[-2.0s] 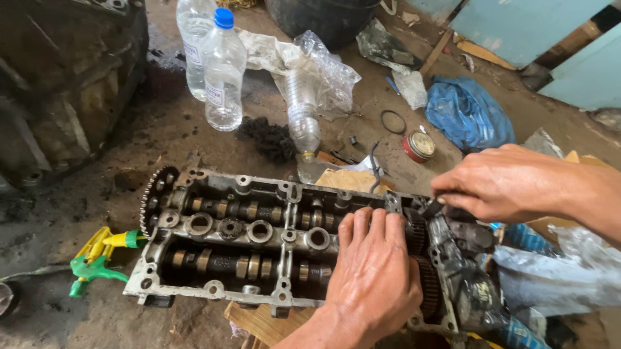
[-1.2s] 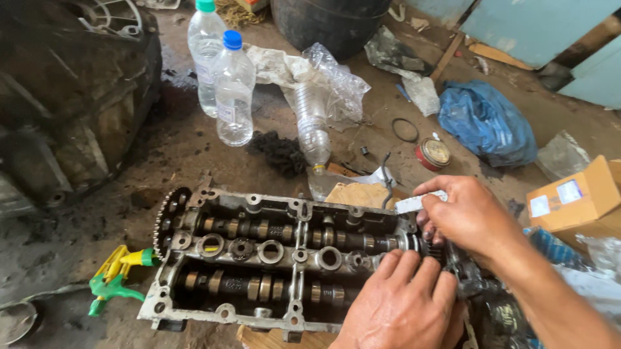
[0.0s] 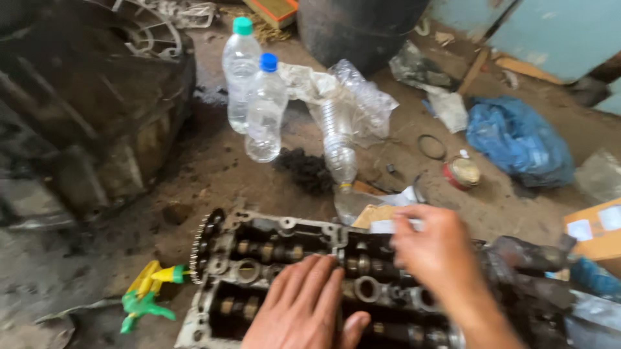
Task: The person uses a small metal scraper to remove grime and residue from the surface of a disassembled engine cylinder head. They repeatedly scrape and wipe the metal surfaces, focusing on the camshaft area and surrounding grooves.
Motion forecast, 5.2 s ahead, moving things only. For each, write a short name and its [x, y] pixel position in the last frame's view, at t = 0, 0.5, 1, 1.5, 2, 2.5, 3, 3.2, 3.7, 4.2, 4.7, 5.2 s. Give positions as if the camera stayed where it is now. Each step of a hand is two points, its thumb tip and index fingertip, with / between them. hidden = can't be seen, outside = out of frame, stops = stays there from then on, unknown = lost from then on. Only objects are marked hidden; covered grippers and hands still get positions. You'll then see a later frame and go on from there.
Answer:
small flat metal scraper blade: [396, 226] [389, 225] [372, 222] [355, 217] [355, 213] [346, 213] [315, 216] [340, 210] [313, 214] [319, 209] [297, 209] [286, 176]
left hand: [362, 314]/[333, 264] [360, 308]/[323, 269] [361, 305]/[327, 268] [355, 308]/[327, 270] [354, 305]/[323, 273] [352, 300]/[325, 269] [349, 301]/[325, 270] [347, 301]/[330, 277] [342, 299]/[323, 271] [336, 292]/[333, 276] [331, 280]/[318, 264] [328, 304]/[321, 285]
right hand: [397, 219]/[399, 221] [388, 213]/[389, 214] [372, 213]/[372, 213] [362, 209]/[364, 214] [357, 208]/[357, 215] [347, 206]/[348, 209] [322, 206]/[325, 205] [335, 205]/[334, 208] [315, 209]/[319, 209] [314, 200]/[314, 202] [283, 193]/[288, 198] [283, 179]/[288, 173]

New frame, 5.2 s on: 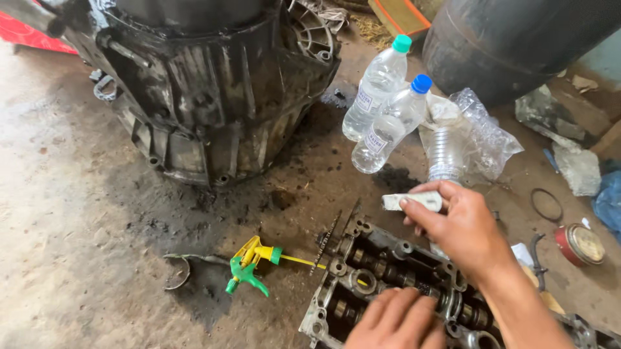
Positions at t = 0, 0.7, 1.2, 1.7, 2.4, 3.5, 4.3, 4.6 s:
small flat metal scraper blade: [412, 202] [409, 233] [399, 198] [375, 188] [361, 238] [335, 294] [302, 300] [310, 314]
left hand: [433, 343]/[429, 321] [407, 327]/[388, 294] [386, 325]/[386, 308] [362, 324]/[283, 282] [365, 340]/[318, 287] outside/[322, 284] outside/[331, 294] outside/[328, 295]
right hand: [410, 204]/[412, 199] [416, 227]/[413, 233] [381, 205]/[383, 206] [367, 196]/[367, 201] [350, 236]/[348, 227] [339, 312]/[331, 291] [315, 317]/[313, 304] [324, 323]/[316, 301]

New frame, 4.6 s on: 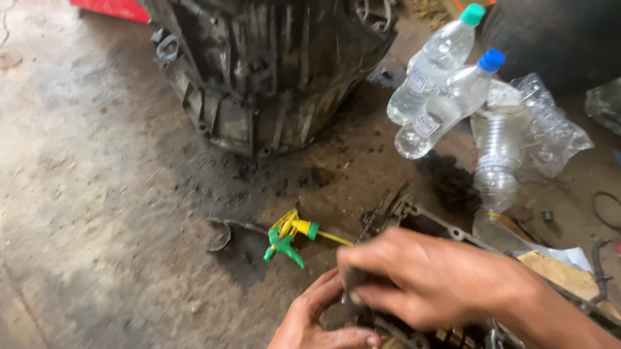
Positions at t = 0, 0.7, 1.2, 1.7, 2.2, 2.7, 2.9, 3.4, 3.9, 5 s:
small flat metal scraper blade: [351, 288] [431, 338] outside outside outside outside outside outside outside outside
left hand: [373, 341]/[366, 274] outside/[358, 293] outside outside outside outside outside outside outside outside
right hand: [366, 299]/[358, 276] outside outside outside outside outside outside outside outside outside

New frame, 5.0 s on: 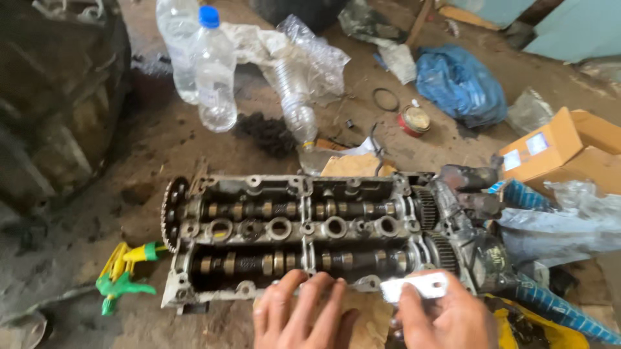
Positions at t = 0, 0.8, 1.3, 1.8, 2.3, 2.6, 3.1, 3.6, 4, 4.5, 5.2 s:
small flat metal scraper blade: [414, 287] [432, 290] [449, 289] [470, 290] [450, 294] [463, 294] [501, 299] [480, 290] [396, 297] [527, 307] [503, 308]
left hand: [352, 310]/[336, 283] [350, 295]/[352, 284] [348, 297]/[348, 285] [350, 296]/[353, 285] [354, 295]/[352, 284] [349, 297]/[350, 284] [349, 296]/[348, 286] [350, 294]/[353, 281] [348, 294]/[350, 282] [375, 321]/[352, 282] [428, 320]/[406, 281]
right hand: [422, 297]/[421, 289] [427, 301]/[429, 294] [430, 298]/[434, 288] [445, 285]/[448, 280] [438, 286]/[441, 284] [440, 292]/[443, 284] [493, 296]/[493, 290] [466, 283]/[463, 275] [388, 303]/[397, 297] [514, 308]/[515, 299] [486, 305]/[490, 301]

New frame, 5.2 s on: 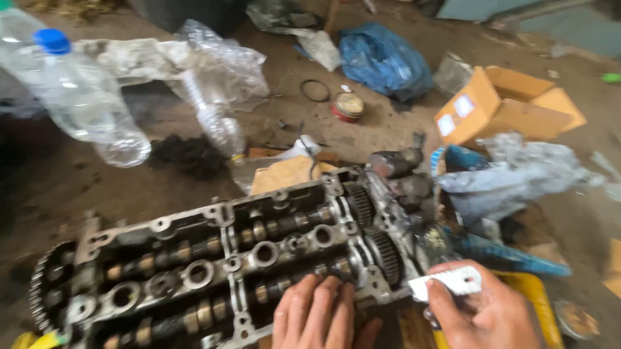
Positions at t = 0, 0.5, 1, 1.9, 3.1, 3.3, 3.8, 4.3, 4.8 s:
small flat metal scraper blade: [445, 283] [436, 286] [457, 251] [490, 237] [473, 235] [470, 235] [471, 245] [473, 255] [474, 266]
left hand: [373, 319]/[344, 285] [376, 315]/[352, 281] [346, 289]/[346, 282] [342, 280]/[344, 275] [368, 315]/[342, 287] [365, 318]/[345, 289] [358, 310]/[341, 286] stops
right hand: [429, 284]/[434, 278] [408, 292]/[414, 283] [447, 256]/[440, 241] [487, 249]/[477, 242] [459, 249]/[446, 248] [463, 249]/[453, 243] [462, 243]/[455, 233] [468, 245]/[462, 237] [482, 267]/[479, 261]

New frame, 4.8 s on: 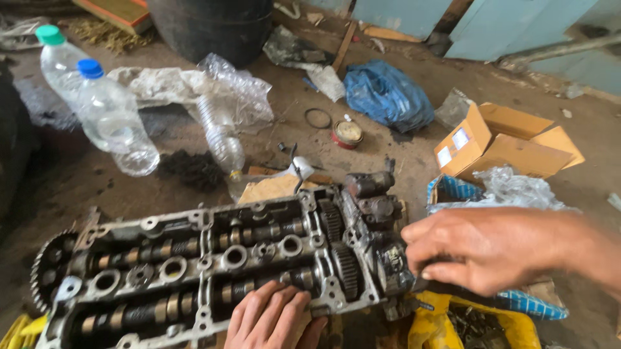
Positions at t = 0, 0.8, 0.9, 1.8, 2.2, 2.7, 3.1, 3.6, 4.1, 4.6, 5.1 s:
small flat metal scraper blade: [423, 279] [453, 292] [461, 300] [395, 297] [398, 297] [404, 300] [407, 313] [412, 299] [407, 304] [424, 298] [432, 287]
right hand: [429, 280]/[429, 275] [445, 293]/[446, 290] [446, 294]/[448, 293] [401, 319]/[387, 313] [405, 312]/[395, 306] [410, 315]/[404, 311] [409, 319]/[401, 324] [416, 308]/[407, 309] [409, 305]/[399, 310] [422, 310]/[409, 310] [437, 305]/[425, 305]

